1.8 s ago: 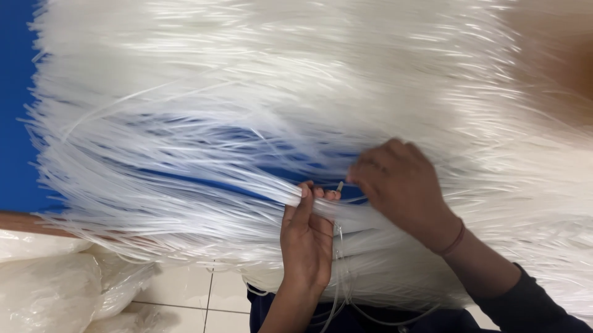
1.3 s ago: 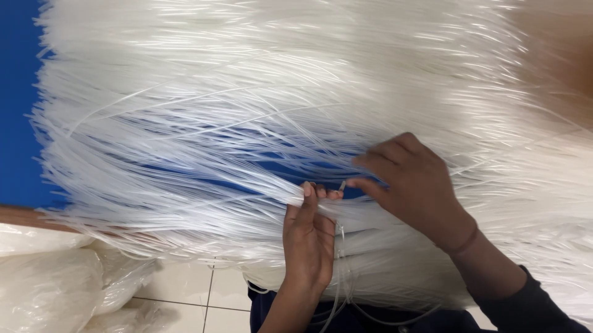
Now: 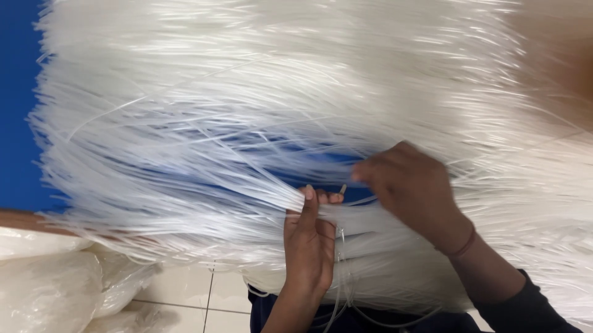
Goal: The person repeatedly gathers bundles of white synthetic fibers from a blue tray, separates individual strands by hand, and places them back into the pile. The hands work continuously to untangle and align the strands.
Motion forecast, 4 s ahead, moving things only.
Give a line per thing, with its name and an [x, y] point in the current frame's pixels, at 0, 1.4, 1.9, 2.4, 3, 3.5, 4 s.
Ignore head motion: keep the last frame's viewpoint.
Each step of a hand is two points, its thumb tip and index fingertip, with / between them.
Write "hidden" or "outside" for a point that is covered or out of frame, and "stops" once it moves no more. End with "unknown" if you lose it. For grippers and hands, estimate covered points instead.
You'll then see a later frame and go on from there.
left hand: [309, 190]/[315, 194] [311, 192]/[324, 187] [311, 197]/[314, 190] [309, 198]/[315, 199] [314, 195]/[315, 189] [317, 192]/[316, 181] [317, 191]/[316, 177]
right hand: [357, 177]/[357, 177] [366, 178]/[361, 177] [357, 193]/[357, 190] [350, 194]/[355, 184] [351, 193]/[353, 180] [353, 194]/[355, 190] [353, 188]/[361, 184]

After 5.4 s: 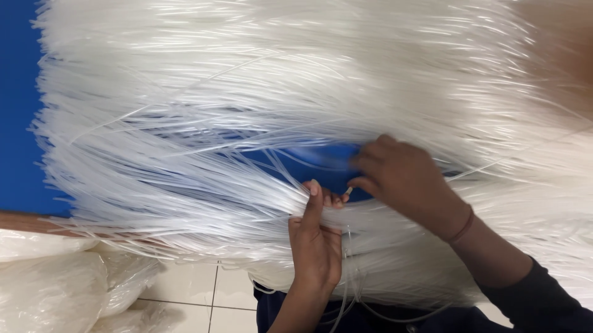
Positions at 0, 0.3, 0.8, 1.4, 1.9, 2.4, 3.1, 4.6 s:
left hand: [316, 189]/[321, 191] [311, 185]/[318, 179] [312, 187]/[317, 178] [316, 189]/[320, 185] [315, 187]/[320, 185] [314, 186]/[319, 182] stops
right hand: [354, 181]/[357, 169] [364, 179]/[362, 176] [367, 191]/[365, 188] [370, 172]/[369, 174] [368, 170]/[365, 169] [358, 170]/[363, 166] [353, 186]/[358, 184] [355, 171]/[357, 167]

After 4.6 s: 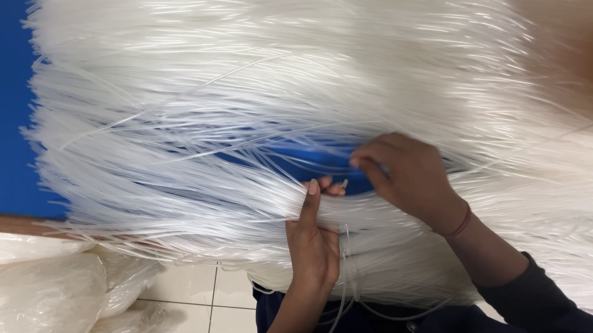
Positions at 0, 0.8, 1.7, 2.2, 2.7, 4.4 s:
bundle of white plastic strands: [300, 203] [299, 204] [299, 205] [281, 199] [249, 197] [177, 235]
left hand: [313, 183]/[316, 179] [314, 187]/[314, 181] [313, 183]/[311, 170] [342, 209]/[337, 221] [308, 221]/[294, 194] [163, 150]/[157, 149]
right hand: [354, 168]/[356, 164] [349, 173]/[354, 155] [359, 168]/[359, 169] [254, 234]/[275, 229] [38, 228]/[109, 205] unknown

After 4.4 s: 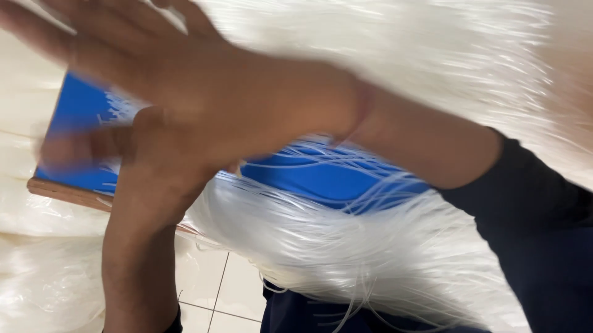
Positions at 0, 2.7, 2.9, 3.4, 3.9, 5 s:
bundle of white plastic strands: [232, 213] [345, 211] [336, 201] [377, 180] [359, 201] [359, 201]
single white tie strand: hidden hidden hidden [381, 207] [367, 233] [388, 193]
left hand: [240, 138]/[232, 137] [342, 185]/[346, 204] [353, 180]/[357, 177] [382, 218]/[385, 222] [366, 264]/[366, 287] [387, 203]/[384, 216]

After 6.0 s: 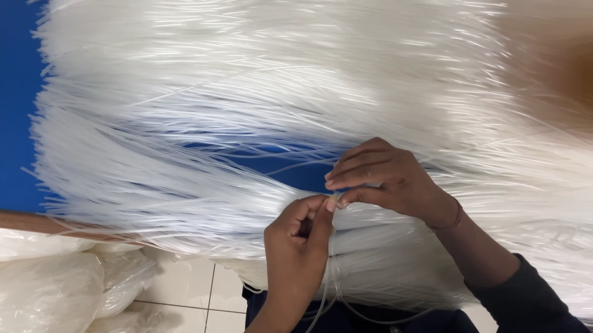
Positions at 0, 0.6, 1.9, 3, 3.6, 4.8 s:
bundle of white plastic strands: [324, 205] [324, 205] [324, 205] [307, 243] [319, 253] [319, 253]
single white tie strand: [335, 199] [334, 202] [327, 192] [326, 243] [339, 250] [339, 250]
left hand: [332, 204]/[334, 207] [339, 237]/[340, 231] [331, 202]/[321, 196] [352, 251]/[328, 227] [313, 170]/[327, 170] [297, 178]/[311, 177]
right hand: [344, 206]/[332, 188] [336, 171]/[333, 169] [328, 196]/[330, 189] [341, 228]/[339, 230] [352, 169]/[346, 169] [346, 168]/[352, 164]

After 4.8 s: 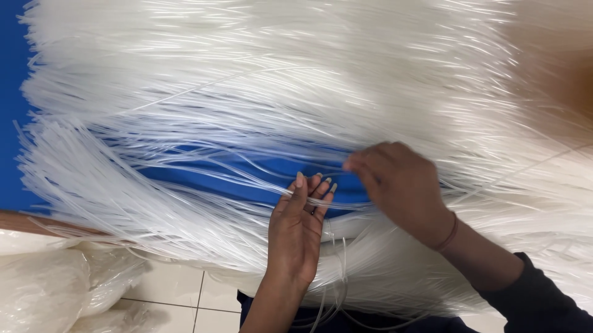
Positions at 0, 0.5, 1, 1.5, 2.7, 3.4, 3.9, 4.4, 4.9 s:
right hand: [345, 169]/[351, 165] [341, 184]/[345, 182] [345, 180]/[344, 175] [345, 183]/[350, 179] [348, 193]/[344, 190] [343, 194]/[344, 182] [344, 199]/[336, 197] [352, 173]/[349, 170] [363, 166]/[358, 163]

